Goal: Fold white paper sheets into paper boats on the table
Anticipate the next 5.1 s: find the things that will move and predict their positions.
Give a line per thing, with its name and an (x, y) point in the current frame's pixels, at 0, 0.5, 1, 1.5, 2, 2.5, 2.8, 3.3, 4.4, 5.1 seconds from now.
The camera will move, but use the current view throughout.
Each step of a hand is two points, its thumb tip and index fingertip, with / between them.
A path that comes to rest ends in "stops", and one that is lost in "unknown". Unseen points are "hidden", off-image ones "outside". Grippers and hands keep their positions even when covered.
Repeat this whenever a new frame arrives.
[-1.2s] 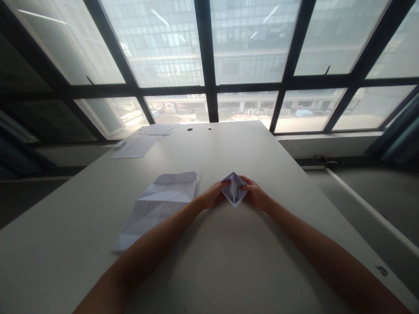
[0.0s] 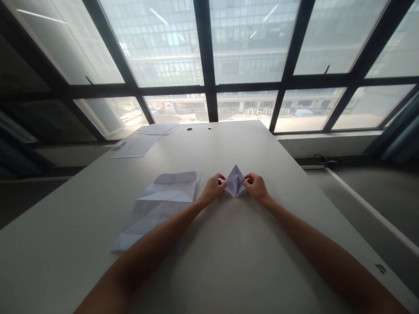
white paper boat: (235, 182) (236, 181) (236, 180) (238, 176) (238, 171) (231, 156) (229, 154) stops
creased white paper sheet: (160, 207) (160, 207) (160, 207) (160, 207) (160, 207) (160, 207) (160, 207) (160, 207) (161, 211) (168, 212)
left hand: (225, 184)/(226, 181) (223, 180)/(225, 178) (222, 179)/(223, 178) (227, 182)/(229, 176) (222, 179)/(225, 171) (220, 179)/(222, 172) (220, 179)/(222, 172) (220, 179)/(222, 172) (192, 193)/(191, 193) (181, 180)/(178, 187)
right hand: (243, 180)/(243, 181) (250, 175)/(250, 179) (231, 194)/(238, 184) (242, 186)/(243, 180) (246, 178)/(243, 177) (237, 160)/(236, 159) (237, 158)/(235, 157) (237, 161)/(236, 156) (235, 169)/(234, 169) (182, 194)/(183, 184)

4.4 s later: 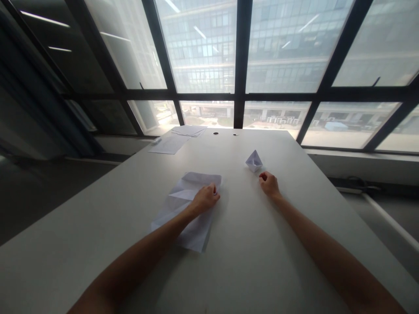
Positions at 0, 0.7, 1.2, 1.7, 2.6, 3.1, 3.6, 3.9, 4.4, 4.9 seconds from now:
creased white paper sheet: (190, 206) (200, 209) (246, 209) (264, 214) (261, 214) (261, 215) (261, 213) (258, 217) (264, 215) (264, 215)
left hand: (217, 194)/(216, 194) (213, 180)/(210, 187) (251, 181)/(251, 185) (261, 205)/(262, 192) (260, 199)/(257, 186) (260, 202)/(258, 186) (256, 195)/(252, 184) (253, 194)/(255, 186) (257, 202)/(266, 198) (269, 215)/(270, 194)
right hand: (261, 178)/(259, 178) (215, 195)/(213, 185) (262, 200)/(258, 194) (267, 202)/(264, 190) (263, 197)/(263, 186) (262, 197)/(260, 186) (268, 194)/(269, 184) (256, 204)/(254, 191) (267, 198)/(264, 188) (268, 199)/(264, 189)

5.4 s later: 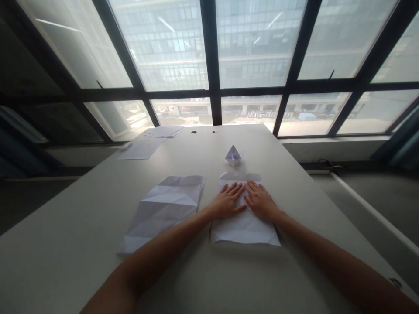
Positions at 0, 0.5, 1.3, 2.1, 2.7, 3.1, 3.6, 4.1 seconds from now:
creased white paper sheet: (244, 207) (243, 207) (243, 205) (245, 198) (246, 191) (243, 187) (244, 192) (247, 195)
left hand: (246, 207)/(246, 187) (246, 208)/(245, 187) (247, 209)/(246, 188) (236, 191)/(236, 189) (229, 179)/(228, 184) (223, 176)/(224, 175) (232, 190)/(235, 180) (244, 203)/(243, 187)
right hand: (246, 196)/(244, 184) (246, 207)/(242, 187) (246, 203)/(242, 188) (254, 192)/(248, 191) (260, 180)/(263, 174) (259, 180)/(260, 178) (259, 186)/(258, 177) (255, 191)/(262, 172)

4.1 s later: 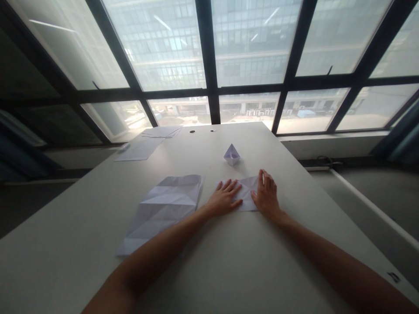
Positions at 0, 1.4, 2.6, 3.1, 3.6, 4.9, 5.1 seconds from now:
creased white paper sheet: (245, 194) (245, 195) (246, 195) (242, 196) (245, 195) (234, 192) (231, 194)
left hand: (243, 202)/(242, 186) (242, 200)/(243, 187) (242, 200)/(243, 187) (242, 200)/(242, 185) (241, 199)/(240, 184) (224, 175)/(227, 171) (224, 175)/(224, 169)
right hand: (254, 190)/(260, 171) (251, 190)/(252, 180) (251, 190)/(253, 180) (245, 198)/(240, 185) (252, 190)/(255, 180) (244, 192)/(236, 186) (237, 205)/(231, 193)

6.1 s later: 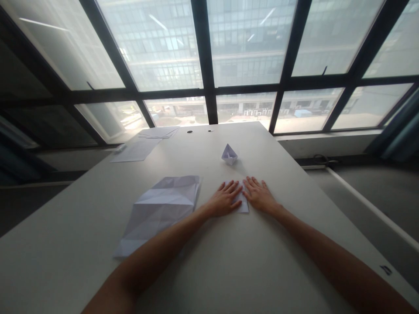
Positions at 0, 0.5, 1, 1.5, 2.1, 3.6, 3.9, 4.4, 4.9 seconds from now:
left hand: (242, 202)/(243, 186) (242, 201)/(244, 184) (241, 202)/(243, 185) (242, 202)/(243, 185) (241, 202)/(243, 185) (233, 191)/(231, 180) (233, 190)/(231, 180) (228, 187)/(230, 174) (239, 193)/(242, 190)
right hand: (244, 192)/(243, 181) (242, 200)/(239, 183) (243, 197)/(239, 183) (245, 192)/(243, 181) (246, 212)/(240, 183) (242, 208)/(237, 188) (241, 207)/(234, 191) (239, 204)/(233, 197) (243, 187)/(247, 198)

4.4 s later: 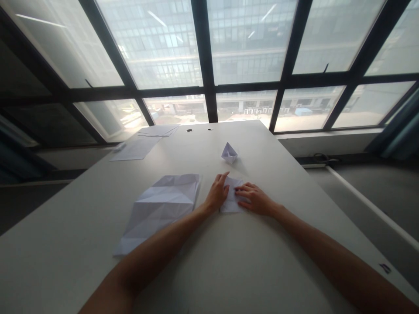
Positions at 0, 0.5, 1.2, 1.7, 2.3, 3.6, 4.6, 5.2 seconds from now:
creased white paper sheet: (232, 196) (241, 199) (238, 194) (237, 193) (236, 195) (238, 198) (240, 204) (238, 198)
left hand: (228, 186)/(230, 172) (239, 192)/(242, 188) (230, 190)/(228, 192) (239, 197)/(239, 184) (237, 196)/(239, 181) (240, 199)/(243, 185) (242, 202)/(248, 190) (238, 195)/(240, 184)
right hand: (239, 203)/(233, 195) (243, 186)/(247, 197) (248, 186)/(247, 182) (249, 188)/(246, 178) (237, 197)/(236, 183) (247, 189)/(244, 182) (248, 188)/(252, 187) (249, 187)/(250, 175)

